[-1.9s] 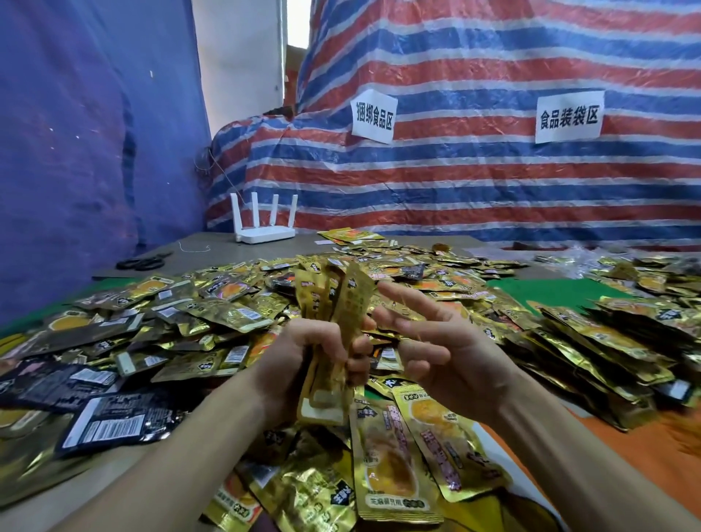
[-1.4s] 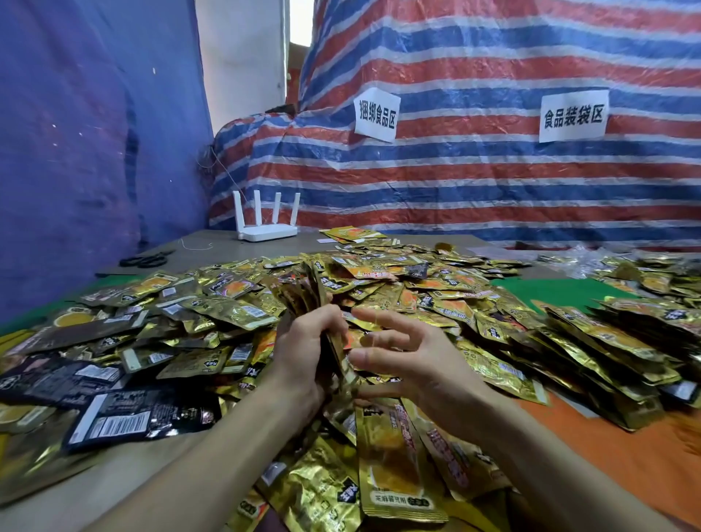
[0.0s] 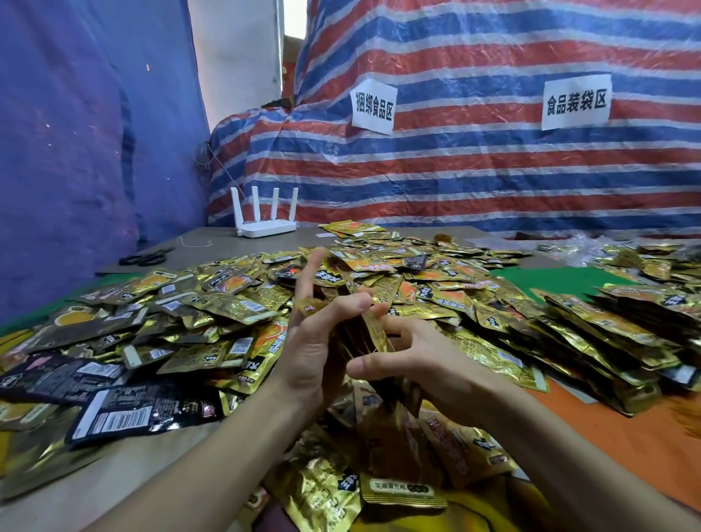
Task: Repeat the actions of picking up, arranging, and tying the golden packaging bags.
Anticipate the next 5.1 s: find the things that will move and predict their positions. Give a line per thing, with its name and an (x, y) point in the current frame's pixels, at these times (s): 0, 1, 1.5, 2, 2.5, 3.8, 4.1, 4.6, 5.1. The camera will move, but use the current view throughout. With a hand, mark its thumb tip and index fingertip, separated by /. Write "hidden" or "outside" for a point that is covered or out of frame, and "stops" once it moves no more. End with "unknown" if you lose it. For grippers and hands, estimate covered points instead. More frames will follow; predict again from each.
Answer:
bundle of golden snack packets: (367, 346) (324, 320) (355, 340) (368, 347) (385, 358) (367, 335) (372, 332) (376, 336) (543, 312)
thin yellow rubber band: hidden (361, 330) (368, 338) (370, 368) hidden hidden (358, 322) hidden hidden
left hand: (371, 304)/(338, 246) (307, 281)/(292, 288) (360, 311)/(344, 309) (368, 301)/(360, 304) (367, 286)/(372, 308) (386, 305)/(338, 269) (402, 315)/(334, 268) (404, 323)/(350, 275) (515, 310)/(428, 270)
right hand: (350, 372)/(345, 348) (318, 370)/(342, 301) (351, 366)/(346, 329) (346, 394)/(347, 374) (360, 381)/(354, 373) (379, 323)/(356, 333) (376, 321)/(359, 318) (387, 323)/(361, 324) (535, 303)/(520, 306)

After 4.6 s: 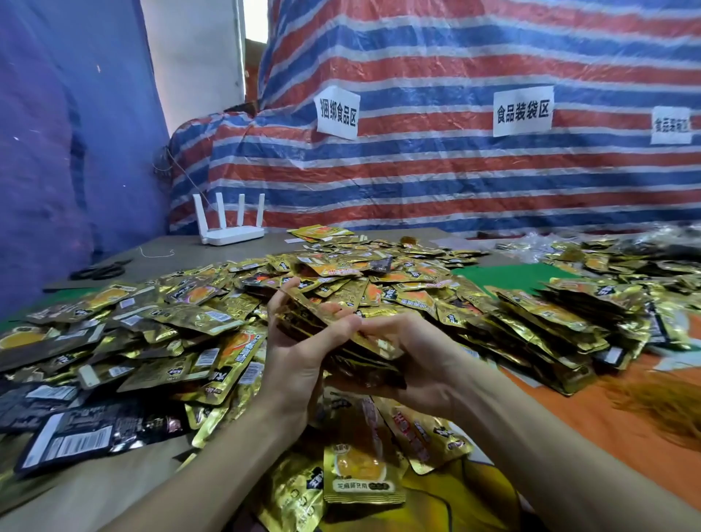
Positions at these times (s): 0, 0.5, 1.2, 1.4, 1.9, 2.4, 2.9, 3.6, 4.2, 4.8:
bundle of golden snack packets: (340, 338) (483, 307) (565, 291) (574, 295) (559, 295) stops
bundle of golden snack packets: hidden hidden hidden hidden hidden hidden hidden (272, 295) (315, 337) (316, 333)
left hand: (367, 324)/(315, 280) (465, 307)/(389, 273) (480, 378)/(481, 374) (442, 347)/(441, 323) (309, 341)/(280, 279) (287, 382)/(267, 369) (256, 342)/(277, 338) (249, 248)/(253, 251) (298, 290)/(301, 289) (300, 284)/(293, 276)
right hand: (351, 326)/(327, 327) (484, 300)/(472, 302) (560, 285)/(599, 292) (516, 276)/(543, 261) (335, 358)/(353, 285) (361, 381)/(391, 357) (365, 376)/(379, 362) (396, 326)/(390, 333) (327, 283)/(328, 269) (294, 312)/(293, 304)

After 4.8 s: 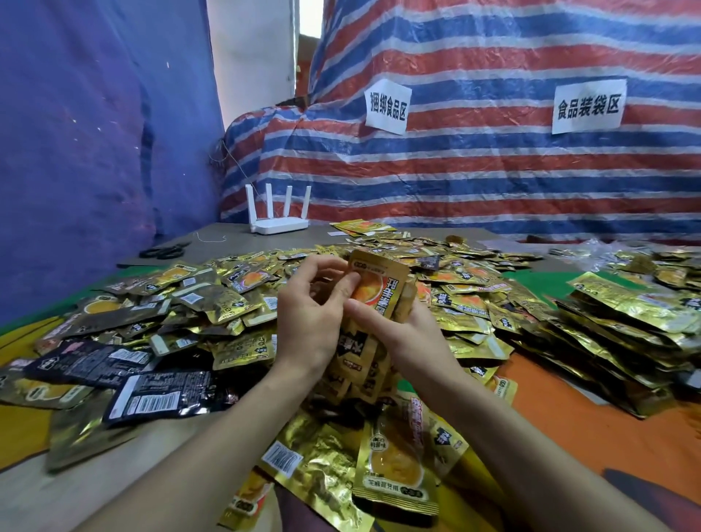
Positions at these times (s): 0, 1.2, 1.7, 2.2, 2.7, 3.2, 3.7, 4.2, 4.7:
bundle of golden snack packets: (369, 324) (378, 358) (371, 324) (380, 334) (375, 320) (390, 337) (432, 340) (487, 343) (444, 338)
left hand: (355, 274)/(349, 266) (392, 356)/(382, 308) (408, 352)/(372, 302) (403, 380)/(399, 320) (393, 354)/(393, 320) (409, 379)/(412, 323) unknown
right hand: (350, 300)/(348, 293) (390, 289)/(381, 296) (405, 283)/(370, 295) (409, 264)/(361, 311) (399, 268)/(374, 293) (399, 272)/(378, 298) (654, 385)/(634, 386) outside outside

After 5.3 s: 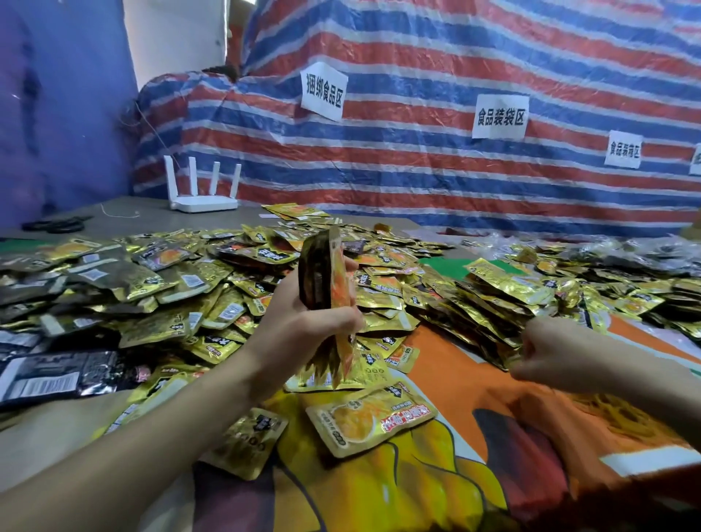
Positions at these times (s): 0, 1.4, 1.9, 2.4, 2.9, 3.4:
bundle of golden snack packets: (326, 302) (260, 303) (268, 305) (252, 276) (257, 272) (274, 281)
thin yellow rubber band: hidden (328, 308) (317, 294) (284, 317) (282, 303) hidden
left hand: (358, 324)/(361, 274) (286, 314)/(302, 286) (293, 325)/(304, 304) (291, 280)/(272, 244) (288, 259)/(281, 248) (298, 263)/(314, 269)
right hand: (505, 366)/(530, 364) (321, 286)/(325, 302) (307, 287)/(300, 264) (267, 320)/(267, 285) (256, 327)/(264, 276) (269, 316)/(279, 265)

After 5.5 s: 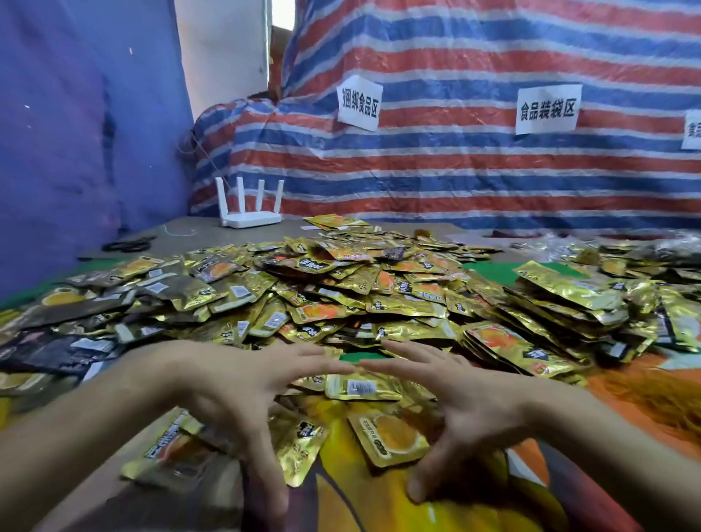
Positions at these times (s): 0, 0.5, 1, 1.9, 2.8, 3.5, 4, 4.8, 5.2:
bundle of golden snack packets: hidden (316, 373) (329, 364) (335, 339) (325, 319) (357, 294) (292, 303) (315, 318) (333, 318)
right hand: (412, 486)/(356, 359) (355, 384)/(351, 352) (373, 393)/(346, 359) (364, 341)/(368, 350) (355, 267)/(343, 291) (368, 261)/(363, 263) (353, 278)/(367, 243) (329, 297)/(315, 292) (343, 316)/(343, 302)

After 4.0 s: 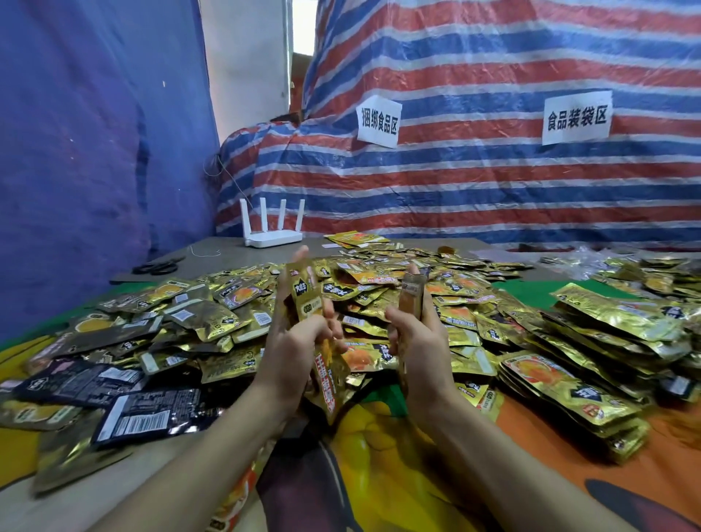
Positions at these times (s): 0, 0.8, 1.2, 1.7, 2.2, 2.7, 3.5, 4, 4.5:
bundle of golden snack packets: (318, 335) (342, 352) (362, 351) (373, 344) (406, 356) (399, 304) (335, 363) (319, 365) (328, 370)
thin yellow rubber band: hidden hidden hidden hidden hidden hidden (368, 334) (370, 355) (389, 329)
left hand: (327, 337)/(329, 283) (388, 349)/(338, 278) (387, 362)/(385, 285) (396, 369)/(402, 302) (436, 380)/(445, 316) (421, 338)/(444, 265) (360, 361)/(379, 331) (344, 352)/(362, 323) (352, 361)/(357, 348)
right hand: (382, 307)/(394, 270) (357, 328)/(342, 322) (371, 348)/(371, 333) (409, 348)/(400, 329) outside/(684, 422) (688, 420)/(697, 434) (367, 327)/(373, 330) (359, 338)/(363, 353) (373, 323)/(362, 290)

